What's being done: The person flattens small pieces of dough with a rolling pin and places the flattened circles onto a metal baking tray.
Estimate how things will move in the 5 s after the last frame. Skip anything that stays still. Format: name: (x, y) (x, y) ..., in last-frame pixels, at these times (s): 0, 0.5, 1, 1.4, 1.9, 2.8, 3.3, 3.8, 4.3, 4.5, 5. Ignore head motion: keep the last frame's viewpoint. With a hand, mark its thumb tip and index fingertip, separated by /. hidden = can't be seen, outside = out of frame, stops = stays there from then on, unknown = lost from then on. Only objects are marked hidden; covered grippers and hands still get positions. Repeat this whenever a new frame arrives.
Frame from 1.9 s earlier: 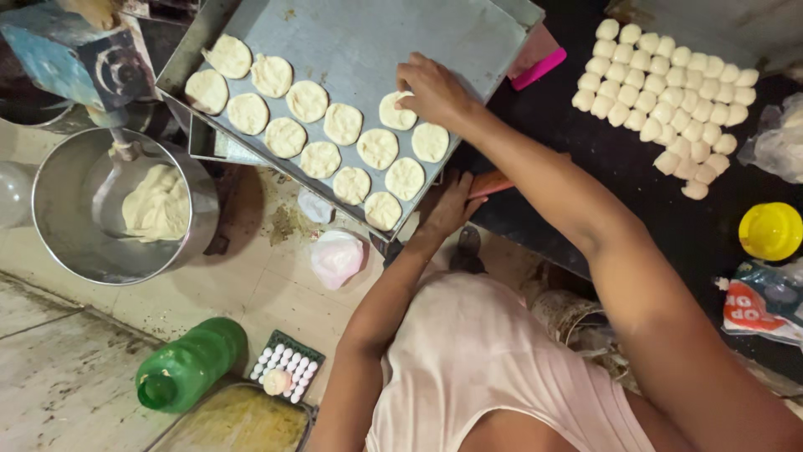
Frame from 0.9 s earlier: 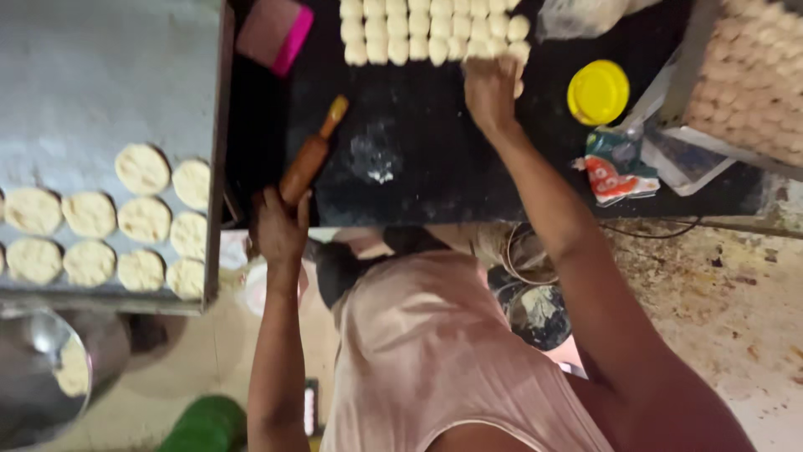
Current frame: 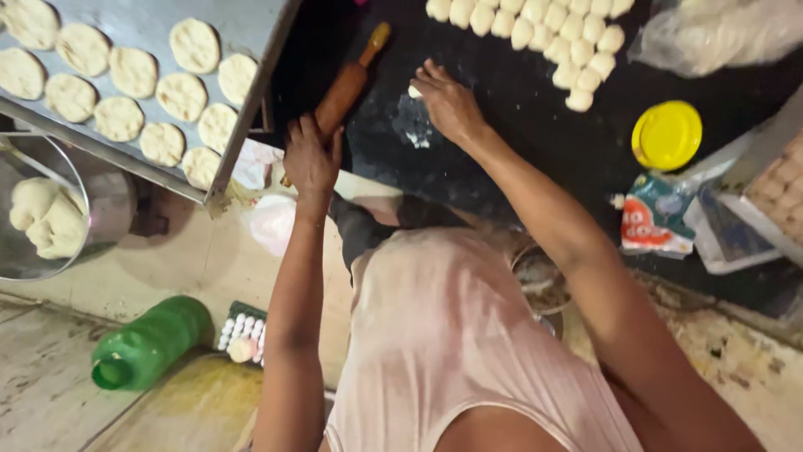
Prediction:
wooden rolling pin: (339, 100) (341, 111) (380, 117) (342, 115) (340, 119) (361, 157) (370, 131) (356, 116) (362, 111) (374, 104) (402, 134)
small dough piece: (415, 90) (406, 112) (401, 123) (401, 123) (137, 65) (166, 51) stops
small dough piece: hidden hidden hidden hidden hidden hidden hidden (446, 106) (427, 117) (427, 120) (425, 133)
left hand: (339, 133)/(311, 122) (346, 135)/(310, 117) (386, 133)/(353, 104) (335, 145)/(312, 125) (334, 146)/(307, 125) (359, 169)/(342, 138) (354, 158)/(333, 133) (356, 138)/(322, 123) (363, 141)/(331, 124) (374, 133)/(342, 119) (398, 144)/(372, 115)
right hand: (425, 108)/(415, 88) (390, 168)/(392, 110) (433, 77)/(428, 68) (409, 102)/(417, 81) (197, 74)/(191, 68) (185, 23)/(160, 6) (412, 29)/(429, 39) (449, 117)/(454, 85) (414, 168)/(428, 112) (414, 148)/(422, 109) (447, 88)/(447, 80)

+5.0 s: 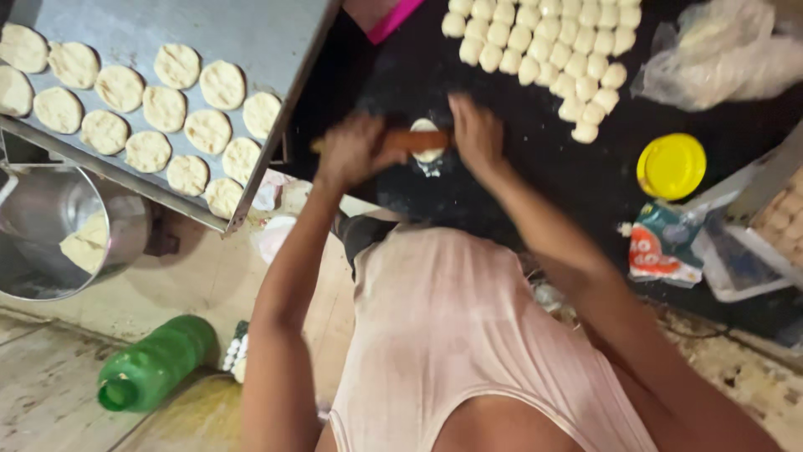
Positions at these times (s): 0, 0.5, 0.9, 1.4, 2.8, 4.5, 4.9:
wooden rolling pin: (404, 142) (356, 115) (367, 129) (381, 146) (420, 127) hidden (410, 145)
small dough piece: (427, 141) (393, 149) (105, 32) (174, 45) stops
left hand: (399, 151)/(375, 123) (351, 144)/(326, 126) (355, 151)/(333, 121) (372, 164)/(372, 143) (413, 151)/(386, 129) (399, 177)/(400, 147) (397, 169)/(375, 151)
right hand: (448, 99)/(448, 91) (365, 139)/(366, 135) (97, 13)/(96, 15) (351, 55)/(362, 65) (469, 136)/(466, 111) (158, 21)/(138, 14) (484, 51)/(499, 34)

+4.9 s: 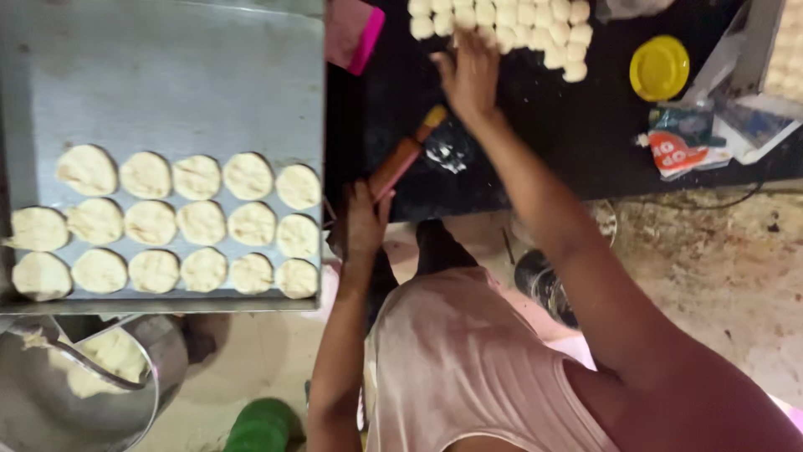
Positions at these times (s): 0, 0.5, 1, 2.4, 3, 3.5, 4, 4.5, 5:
wooden rolling pin: (393, 167) (386, 144) (374, 146) (371, 151) (384, 154) (393, 157) (400, 160) (408, 162) (402, 158)
small dough piece: hidden (472, 118) (445, 114) (436, 140) (93, 191) (84, 178) (78, 168) stops
left hand: (390, 194)/(363, 185) (395, 168)/(360, 168) (389, 169)/(357, 174) (383, 183)/(354, 174) (375, 194)/(364, 172) (381, 183)/(376, 155) (387, 199)/(388, 179) (404, 187)/(387, 176) (412, 185)/(379, 182)
right hand: (432, 55)/(441, 35) (474, 121)/(466, 91) (456, 126)/(438, 107) (442, 140)/(440, 124) (148, 178)/(136, 167) unknown

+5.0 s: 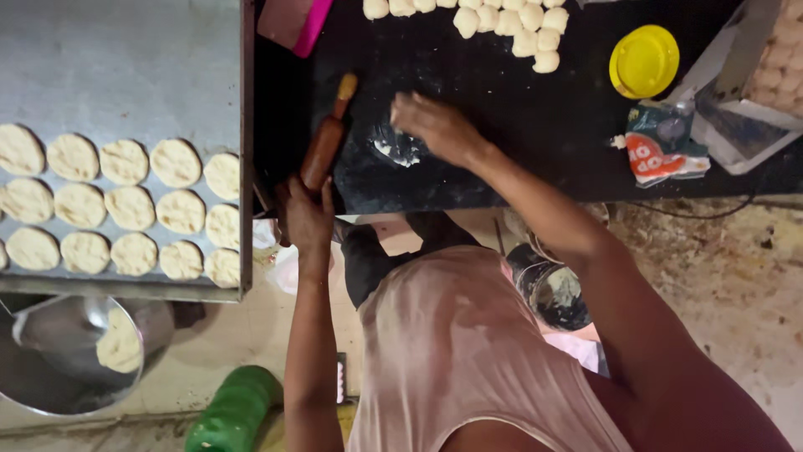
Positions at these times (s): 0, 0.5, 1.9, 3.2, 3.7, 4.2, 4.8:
wooden rolling pin: (321, 153) (319, 154) (370, 178) hidden (345, 153) (341, 136) (343, 146)
small dough piece: (397, 116) (390, 143) (380, 143) (380, 143) hidden hidden hidden
small dough piece: hidden hidden hidden hidden (474, 23) (423, 113) (404, 148)
left hand: (329, 181)/(297, 177) (329, 178)/(297, 176) (360, 193)/(332, 170) (360, 203)/(348, 170) (345, 180)/(318, 166) (352, 166)/(318, 160) (351, 170)/(316, 160)
right hand: (422, 115)/(406, 105) (405, 150)/(378, 132) (405, 124)/(407, 111) unknown

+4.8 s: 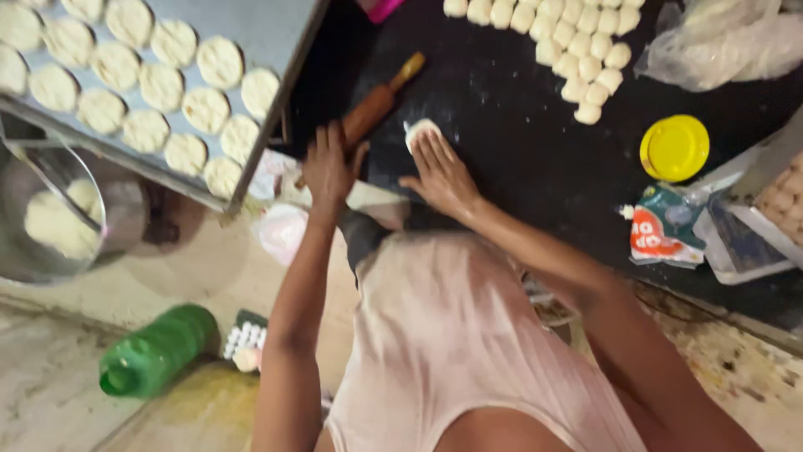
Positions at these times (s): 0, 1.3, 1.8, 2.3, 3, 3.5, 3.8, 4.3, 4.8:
wooden rolling pin: (365, 116) (337, 122) (345, 157) (394, 177) (370, 131) (369, 123) (375, 126) (400, 143) (372, 131)
small dough piece: (423, 136) (393, 160) (271, 76) outside stops
small dough piece: hidden hidden hidden hidden (540, 51) (428, 106) (424, 136) stops
left hand: (365, 142)/(335, 120) (336, 149)/(309, 138) (347, 172)/(327, 150) (389, 195)/(378, 173) (375, 155)/(341, 143) (374, 151)/(343, 143) (372, 159)/(346, 138) (396, 151)/(366, 137) (367, 164)/(344, 149)
right hand: (400, 169)/(410, 128) (388, 158)/(388, 148) unknown

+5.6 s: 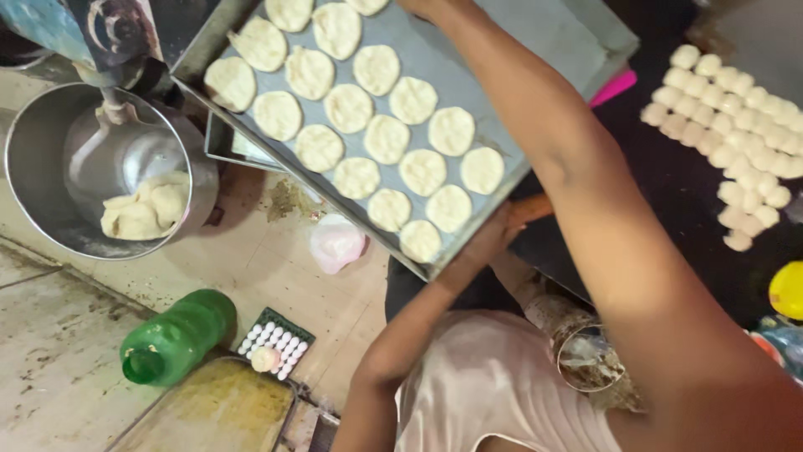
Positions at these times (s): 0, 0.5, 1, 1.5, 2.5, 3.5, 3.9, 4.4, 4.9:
wooden rolling pin: (532, 208) (540, 229) (536, 181) (537, 179) (564, 203) (536, 199) (550, 220) (541, 214) (531, 190)
small dough piece: hidden hidden hidden (627, 191) (585, 220) (585, 220) (585, 220) (585, 220) hidden
left hand: (524, 228)/(511, 207) (531, 243)/(527, 224) (528, 207)/(504, 190) (534, 208)/(504, 195) (568, 219)/(536, 195) (518, 218)/(504, 200) (532, 231)/(525, 202) (524, 227)/(513, 217) (532, 214)/(508, 198)

